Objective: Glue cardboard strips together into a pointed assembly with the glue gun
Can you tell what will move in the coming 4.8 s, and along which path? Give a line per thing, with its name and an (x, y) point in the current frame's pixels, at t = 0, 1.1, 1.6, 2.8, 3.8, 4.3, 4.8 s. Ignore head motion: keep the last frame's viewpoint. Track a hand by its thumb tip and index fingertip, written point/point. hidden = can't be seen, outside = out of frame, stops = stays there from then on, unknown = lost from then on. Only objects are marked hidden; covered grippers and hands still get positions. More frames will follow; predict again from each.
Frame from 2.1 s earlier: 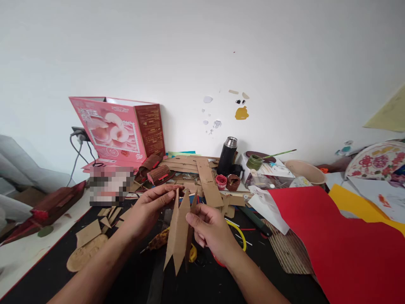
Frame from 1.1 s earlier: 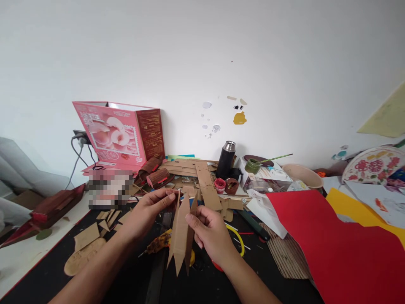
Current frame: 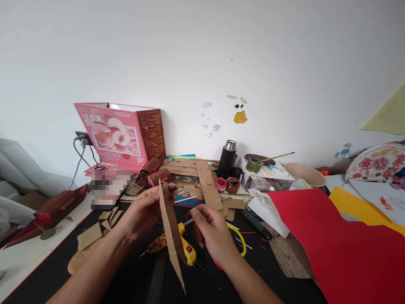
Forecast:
pointed cardboard strip assembly: (171, 231) (174, 240) (176, 232) (171, 228) stops
left hand: (164, 192)/(173, 188) (169, 194)/(172, 193) (155, 178)/(167, 178) (171, 194)/(169, 193) (170, 189)/(167, 192) (170, 189)/(169, 191) (166, 184)/(164, 191)
right hand: (192, 206)/(189, 220) (173, 225)/(180, 238) (182, 218)/(184, 230) (183, 222)/(185, 229) (181, 225)/(184, 230) stops

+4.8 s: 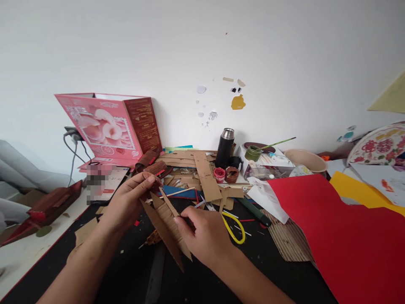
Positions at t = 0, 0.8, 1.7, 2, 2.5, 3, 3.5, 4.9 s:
pointed cardboard strip assembly: (166, 221) (176, 216) (167, 211) (168, 217) (168, 221) (168, 225) (165, 229) (187, 196)
left hand: (158, 176)/(158, 184) (159, 191)/(177, 189) (156, 182)/(167, 179) (157, 184)/(172, 183) (157, 185)/(172, 184) (160, 185)/(178, 185) (163, 188)/(179, 192) (188, 202)/(187, 202)
right hand: (178, 218)/(180, 223) (185, 206)/(185, 213) (178, 205)/(182, 220) (178, 209)/(183, 227) (177, 214)/(181, 232) (175, 219)/(181, 230) (170, 228)/(177, 235) (186, 200)/(188, 207)

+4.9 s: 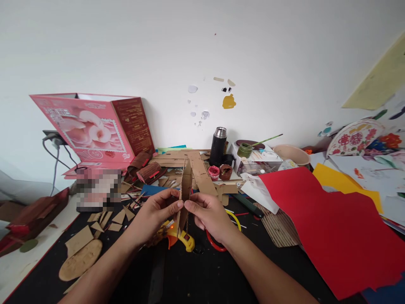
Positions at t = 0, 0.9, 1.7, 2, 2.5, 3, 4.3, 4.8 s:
pointed cardboard strip assembly: (185, 196) (173, 212) (177, 211) (175, 206) (173, 206) (174, 204) (171, 202) (168, 199)
left hand: (186, 201)/(184, 201) (171, 195)/(180, 198) (178, 200)/(185, 196) (172, 191)/(178, 189) (174, 194)/(179, 190) (169, 189)/(176, 187) (167, 188)/(174, 187) (163, 184)/(170, 183)
right hand: (184, 200)/(186, 206) (175, 214)/(178, 218) (179, 207)/(183, 211) (183, 200)/(183, 211) (173, 212)/(180, 216) (182, 201)/(184, 215) (181, 203)/(187, 220) (180, 204)/(186, 220)

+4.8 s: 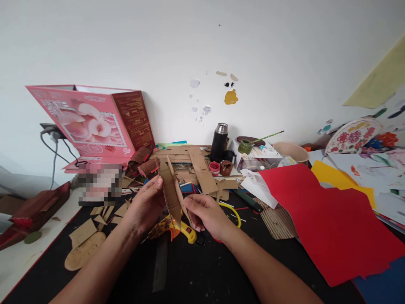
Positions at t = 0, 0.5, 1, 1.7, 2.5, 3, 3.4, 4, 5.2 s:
pointed cardboard strip assembly: (171, 193) (167, 177) (189, 212) (183, 204) (183, 209) (176, 229) (175, 226) (177, 222) (179, 233)
left hand: (166, 179)/(173, 177) (164, 178)/(159, 162) (188, 201)/(177, 176) (189, 203)/(190, 193) (186, 197)/(187, 185) (189, 194)/(186, 188) (188, 196)/(184, 188) (188, 192)/(183, 190) (186, 199)/(186, 197)
right hand: (183, 198)/(189, 213) (191, 189)/(186, 205) (207, 178)/(206, 194) (192, 186)/(191, 194) (194, 185)/(195, 198) (191, 189)/(191, 202) (190, 188)/(191, 202) (189, 190)/(192, 202) (189, 189)/(195, 202)

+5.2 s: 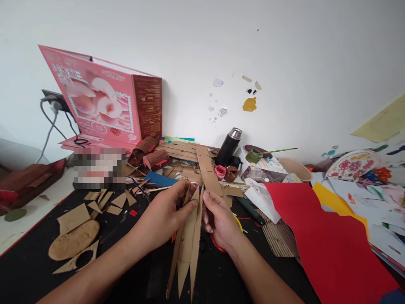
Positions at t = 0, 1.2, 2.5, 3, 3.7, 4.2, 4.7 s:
pointed cardboard strip assembly: (187, 237) (187, 248) (193, 244) (173, 199) (174, 199) (165, 186) (156, 180)
left hand: (197, 201)/(196, 198) (205, 210)/(197, 212) (199, 208)/(199, 209) (178, 172)/(174, 168) (179, 172)/(175, 167) (166, 163)/(159, 160) (152, 156)/(145, 155)

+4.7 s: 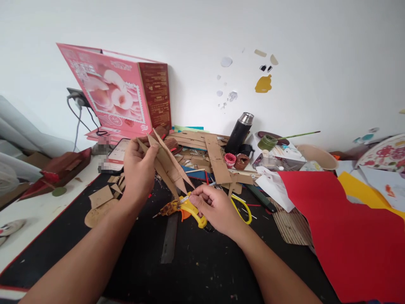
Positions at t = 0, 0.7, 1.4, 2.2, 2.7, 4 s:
pointed cardboard strip assembly: (165, 165) (164, 164) (177, 203) (190, 192) (186, 169) (176, 160)
left hand: (159, 142)/(153, 141) (156, 141)/(151, 139) (198, 180)/(205, 163) (197, 185)/(205, 173) (187, 176)/(193, 170) (183, 163)/(184, 162)
right hand: (188, 196)/(190, 201) (189, 193)/(193, 203) (207, 178)/(202, 183) (215, 172)/(212, 179) (216, 171)/(210, 175) (185, 199)/(193, 200)

